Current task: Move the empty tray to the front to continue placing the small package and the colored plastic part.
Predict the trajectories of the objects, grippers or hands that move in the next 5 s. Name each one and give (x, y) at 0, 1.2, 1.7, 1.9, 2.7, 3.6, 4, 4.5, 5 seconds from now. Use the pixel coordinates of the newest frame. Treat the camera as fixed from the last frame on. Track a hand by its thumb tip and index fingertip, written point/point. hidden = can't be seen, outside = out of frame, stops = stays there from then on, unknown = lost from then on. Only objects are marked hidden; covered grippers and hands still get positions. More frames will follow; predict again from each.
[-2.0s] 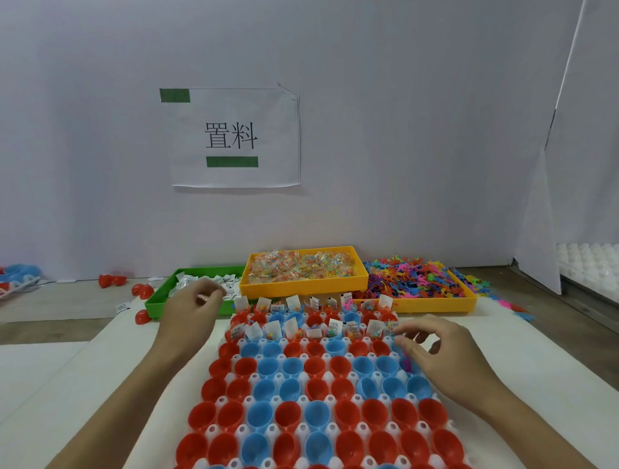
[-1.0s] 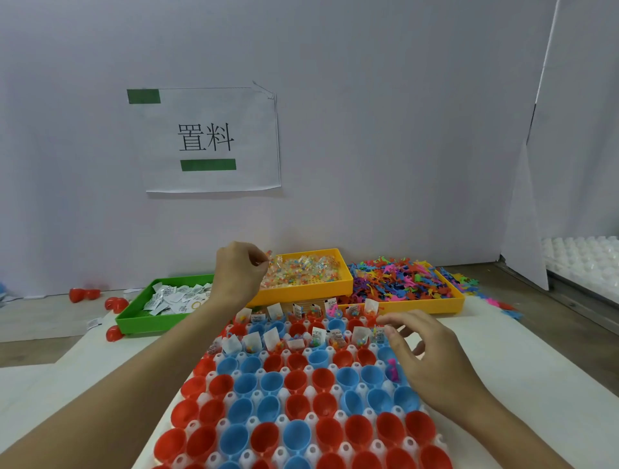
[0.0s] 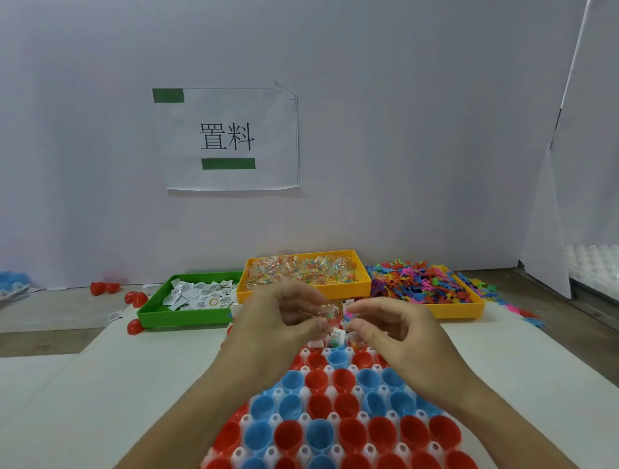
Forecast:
small clear packet of colored pieces: (332, 313) (338, 357) (341, 364) (356, 344) (421, 377) stops
left hand: (330, 325)/(330, 305) (348, 370)/(339, 356) (335, 373)/(341, 370) (347, 377)/(351, 361) (299, 345)/(311, 341) (196, 293)/(199, 297) (192, 302)/(181, 296) (190, 290)/(185, 298) (202, 269)/(196, 274)
right hand: (352, 322)/(344, 309) (344, 362)/(338, 353) (344, 353)/(330, 355) (363, 343)/(353, 342) (407, 367)/(410, 365) (405, 348)/(401, 347) (402, 339)/(393, 333) stops

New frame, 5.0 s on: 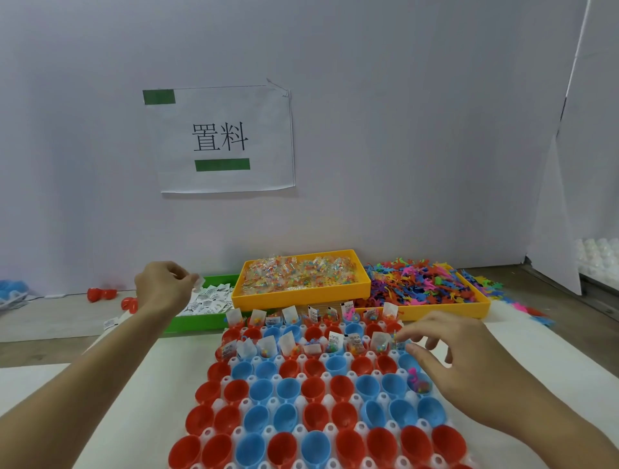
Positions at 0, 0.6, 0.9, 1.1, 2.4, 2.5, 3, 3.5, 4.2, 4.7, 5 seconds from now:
small white paper packet: (198, 282) (358, 318) (378, 336) (392, 338) (413, 375) stops
blue plastic toy part: hidden hidden hidden hidden hidden hidden hidden (414, 282) (394, 351) (390, 378) (392, 384)
left hand: (197, 273)/(191, 278) (353, 314)/(349, 313) (378, 336)/(372, 341) (368, 343)/(368, 345) (236, 299)/(246, 303) (201, 314)/(219, 316) (178, 337)/(201, 343) (181, 335)/(203, 342) (179, 337)/(201, 342) (180, 337)/(203, 342) (209, 300)/(222, 304)
right hand: (398, 343)/(389, 340) (367, 350)/(360, 330) (386, 331)/(380, 333) (399, 332)/(397, 333) (439, 310)/(417, 302) (446, 300)/(426, 299) (413, 296)/(417, 293) (419, 280)/(422, 288) (398, 348)/(388, 350) (385, 366)/(381, 370) (386, 358)/(379, 355)

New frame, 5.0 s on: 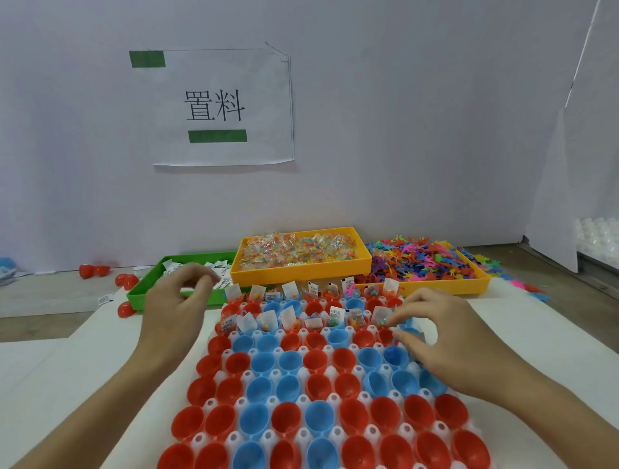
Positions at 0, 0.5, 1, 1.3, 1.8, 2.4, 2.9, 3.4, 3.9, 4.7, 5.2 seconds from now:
small clear packet with yellow pieces: hidden hidden (293, 241) (297, 233) (364, 300) (372, 311) (379, 306) (377, 312) (399, 350) (398, 361) (398, 361)
left hand: (207, 274)/(222, 278) (298, 258)/(296, 257) (287, 234)/(285, 236) (291, 217)/(292, 222) (362, 277)/(375, 280) (359, 304)/(379, 303) (383, 303)/(383, 299) (382, 321)/(377, 307) (235, 241)/(242, 242) (217, 281)/(208, 281) (215, 261)/(209, 261)
right hand: (388, 331)/(381, 328) (402, 324)/(387, 306) (405, 320)/(388, 302) (405, 320)/(387, 303) (364, 322)/(348, 300) (379, 310)/(371, 301) (382, 311)/(374, 297) (380, 316)/(377, 302) (404, 341)/(388, 348) (396, 346)/(374, 347) (400, 325)/(377, 318)

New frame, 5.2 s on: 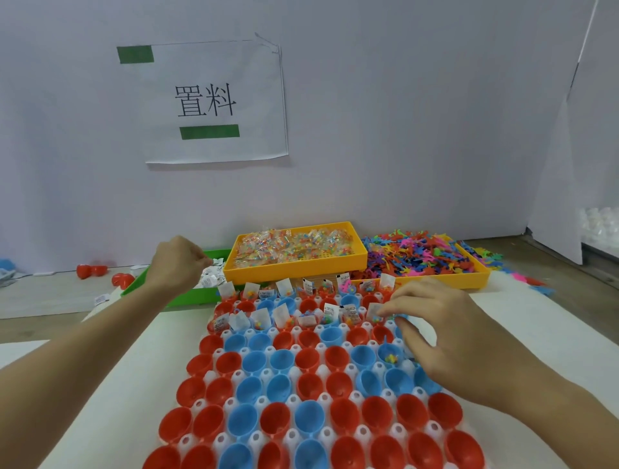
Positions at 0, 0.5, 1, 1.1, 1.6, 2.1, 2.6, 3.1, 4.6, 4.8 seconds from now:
small white printed packet: (209, 262) (327, 310) (356, 316) (357, 314) (393, 335) (392, 343) (388, 347) (386, 340) (387, 352) (387, 351)
left hand: (209, 259)/(203, 259) (343, 300)/(325, 301) (373, 328)/(364, 307) (371, 324)/(358, 303) (350, 296)/(337, 285) (341, 288)/(332, 281) (336, 284)/(328, 276) (303, 263)/(301, 270) (300, 267)/(302, 271) (300, 267)/(300, 271)
right hand: (393, 321)/(370, 315) (368, 319)/(357, 294) (365, 313)/(360, 312) (366, 313)/(360, 308) (395, 323)/(385, 330) (389, 333)/(378, 338) (385, 339)/(376, 346) (383, 337)/(377, 339) (391, 339)/(376, 348) (387, 338)/(369, 344)

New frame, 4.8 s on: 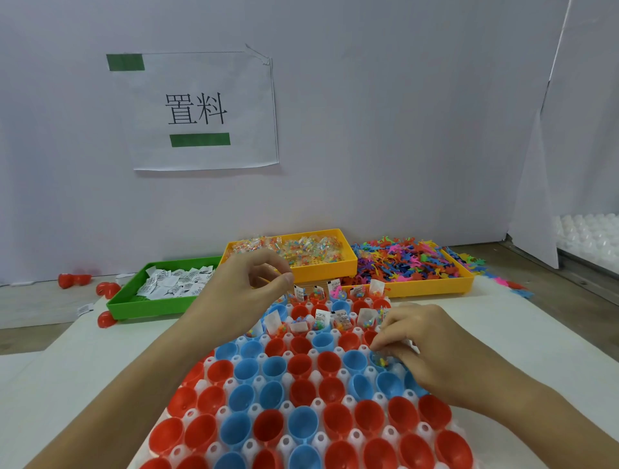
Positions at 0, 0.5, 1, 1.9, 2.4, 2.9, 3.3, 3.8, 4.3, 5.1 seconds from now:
yellow plastic toy part: hidden hidden hidden hidden (447, 270) (405, 250) (354, 345) (353, 361) stops
left hand: (292, 274)/(292, 277) (288, 270)/(290, 273) (193, 281)/(202, 285) (162, 308)/(180, 311) stops
right hand: (378, 343)/(361, 348) (382, 327)/(359, 323) (455, 301)/(443, 279) (437, 279)/(430, 262) (449, 268)/(448, 258) (400, 245)/(399, 250) (345, 328)/(346, 334) (341, 345)/(349, 348) (351, 317)/(351, 320) (371, 248)/(365, 239)

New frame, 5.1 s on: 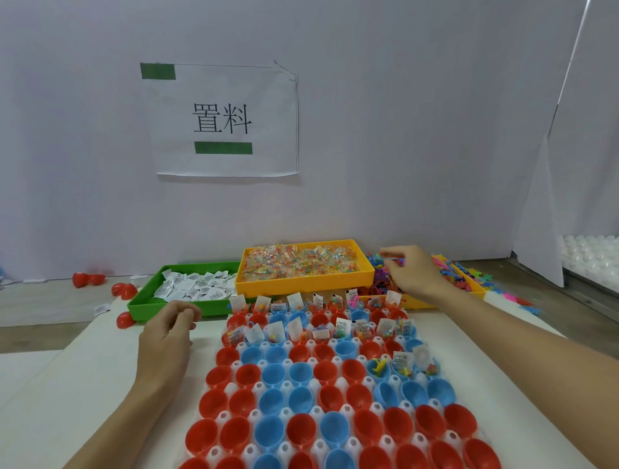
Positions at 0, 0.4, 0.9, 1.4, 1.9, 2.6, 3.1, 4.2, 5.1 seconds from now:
small clear packet with orange pieces: (384, 264) (393, 294) (375, 315) (361, 311) (366, 303) (364, 305) (372, 311) (378, 340) (382, 360)
left hand: (186, 310)/(203, 312) (186, 310)/(203, 312) (279, 292)/(290, 293) (356, 314)/(357, 314) (365, 306)/(370, 301) (358, 306)/(371, 302) (373, 316)/(376, 309) (338, 303)/(350, 301) (210, 285)/(212, 286)
right hand: (387, 260)/(380, 251) (392, 289)/(390, 272) (373, 320)/(376, 302) (365, 323)/(359, 305) (367, 315)/(362, 315) (372, 308)/(367, 302) (373, 309)/(369, 303) (381, 330)/(378, 333) (368, 344)/(366, 352)

